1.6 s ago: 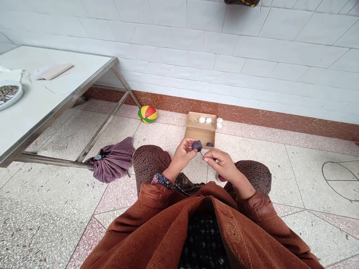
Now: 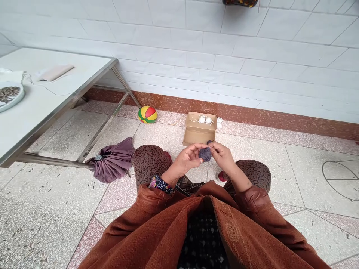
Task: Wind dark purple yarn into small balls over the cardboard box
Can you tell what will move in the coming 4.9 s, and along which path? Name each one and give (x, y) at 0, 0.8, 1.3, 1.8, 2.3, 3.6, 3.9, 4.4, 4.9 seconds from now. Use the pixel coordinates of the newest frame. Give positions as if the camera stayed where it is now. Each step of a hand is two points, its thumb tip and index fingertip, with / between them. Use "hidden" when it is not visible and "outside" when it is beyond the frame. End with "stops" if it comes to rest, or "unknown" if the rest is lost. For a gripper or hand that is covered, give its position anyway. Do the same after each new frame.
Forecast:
dark purple yarn ball: (205, 154) (204, 157) (195, 147) (199, 150) (198, 150) (205, 155) (208, 159) (200, 151) (203, 155)
left hand: (205, 161)/(206, 147) (204, 164)/(205, 147) (197, 154)/(195, 144) (201, 157)/(199, 144) (201, 157)/(198, 146) (209, 162)/(203, 152) (210, 164)/(208, 155) (202, 157)/(197, 147) (204, 162)/(203, 151)
right hand: (207, 146)/(206, 151) (206, 147)/(206, 151) (201, 162)/(199, 164) (204, 152)/(204, 157) (200, 162)/(198, 163) (205, 147)/(203, 150) (207, 148)/(205, 150) (202, 157)/(204, 162) (204, 144)/(204, 148)

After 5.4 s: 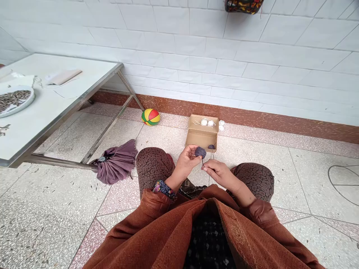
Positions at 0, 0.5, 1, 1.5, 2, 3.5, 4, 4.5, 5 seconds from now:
dark purple yarn ball: (200, 152) (204, 156) (205, 160) (202, 154) (215, 151) (199, 139) (200, 147) (195, 146) (195, 146)
left hand: (203, 157)/(199, 148) (206, 164)/(200, 150) (207, 167)/(205, 155) (205, 161)/(200, 151) (216, 157)/(212, 143) (198, 143)/(199, 131) (199, 153)/(198, 136) (196, 152)/(196, 141) (197, 153)/(196, 141)
right hand: (203, 169)/(202, 173) (204, 151)/(205, 157) (206, 154)/(204, 157) (205, 169)/(205, 173) (212, 153)/(211, 156) (198, 144)/(198, 149) (198, 136)/(200, 142) (199, 157)/(199, 161) (197, 157)/(197, 161)

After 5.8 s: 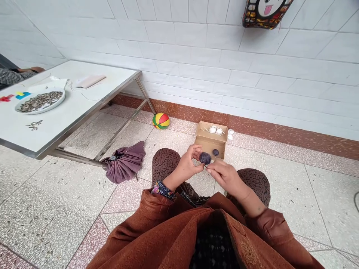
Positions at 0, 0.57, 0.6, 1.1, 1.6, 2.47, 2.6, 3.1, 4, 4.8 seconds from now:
left hand: (204, 165)/(202, 147) (204, 167)/(202, 150) (204, 169)/(204, 151) (202, 167)/(200, 149) (202, 169)/(201, 149) (207, 170)/(208, 154) (206, 166)/(206, 153) (212, 162)/(211, 150) (209, 158)/(206, 148) (212, 160)/(206, 150)
right hand: (208, 170)/(205, 172) (210, 167)/(208, 170) (212, 163)/(210, 166) (206, 167)/(205, 170) (203, 175)/(203, 179) (212, 154)/(211, 159) (206, 162)/(206, 168) (213, 146)/(212, 152) (207, 165)/(205, 167) (206, 166)/(204, 169)

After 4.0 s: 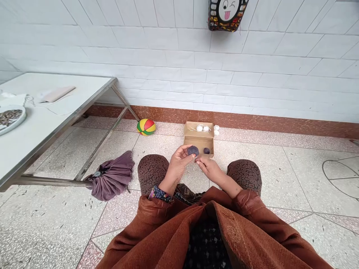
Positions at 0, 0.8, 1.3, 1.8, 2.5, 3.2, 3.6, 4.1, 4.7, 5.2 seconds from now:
dark purple yarn ball: (193, 151) (195, 153) (197, 148) (204, 147) (201, 133) (195, 131) (195, 134) (197, 134) (203, 140) (197, 136)
left hand: (196, 156)/(192, 147) (199, 157)/(193, 148) (200, 154)/(195, 145) (206, 154)/(202, 142) (202, 138)/(199, 130) (196, 133)/(193, 124) (200, 138)/(196, 132) (199, 136)/(196, 130) (204, 144)/(203, 132) (201, 139)/(199, 133)
right hand: (196, 163)/(194, 165) (196, 164)/(194, 167) (200, 149)/(201, 155) (205, 133)/(206, 137) (201, 124)/(202, 129) (197, 127)/(196, 131) (198, 136)/(197, 139) (201, 140)/(200, 142) (203, 131)/(205, 135) (201, 137)/(201, 141)

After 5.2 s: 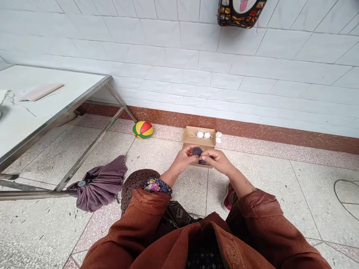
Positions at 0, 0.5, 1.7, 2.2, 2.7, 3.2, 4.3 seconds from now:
dark purple yarn ball: (196, 152) (196, 148) (194, 151) (204, 160) (192, 150) (196, 150) (196, 151)
left hand: (200, 157)/(199, 148) (198, 151)/(196, 145) (197, 155)/(192, 144) (203, 164)/(205, 144) (195, 153)/(193, 147) (198, 154)/(197, 147) (197, 154)/(196, 147)
right hand: (200, 157)/(200, 160) (200, 151)/(201, 156) (198, 158)/(200, 161) (201, 146)/(203, 150) (195, 160)/(197, 164) (200, 150)/(202, 155) (198, 155)/(198, 159)

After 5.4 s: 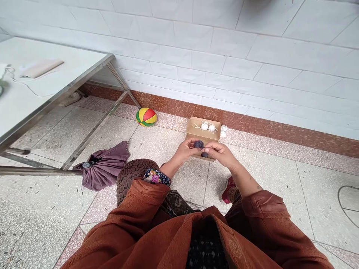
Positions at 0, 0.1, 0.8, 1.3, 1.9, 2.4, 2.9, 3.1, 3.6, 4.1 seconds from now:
dark purple yarn ball: (199, 144) (204, 151) (199, 145) (200, 144) (205, 150) (197, 144) (205, 150) (198, 143) (205, 155) (197, 144)
left hand: (202, 150)/(199, 142) (205, 157)/(205, 144) (202, 152)/(199, 138) (202, 149)/(198, 135) (205, 157)/(205, 139) (200, 149)/(196, 138) (205, 155)/(204, 139) (199, 147)/(198, 139) (205, 161)/(207, 145) (200, 149)/(198, 142)
right hand: (204, 149)/(203, 152) (210, 141)/(209, 145) (203, 148)/(203, 151) (200, 150)/(199, 152) (206, 141)/(206, 146) (199, 154)/(199, 157) (203, 146)/(203, 150) (198, 151)/(199, 154) (208, 141)/(208, 145) (198, 154)/(199, 158)

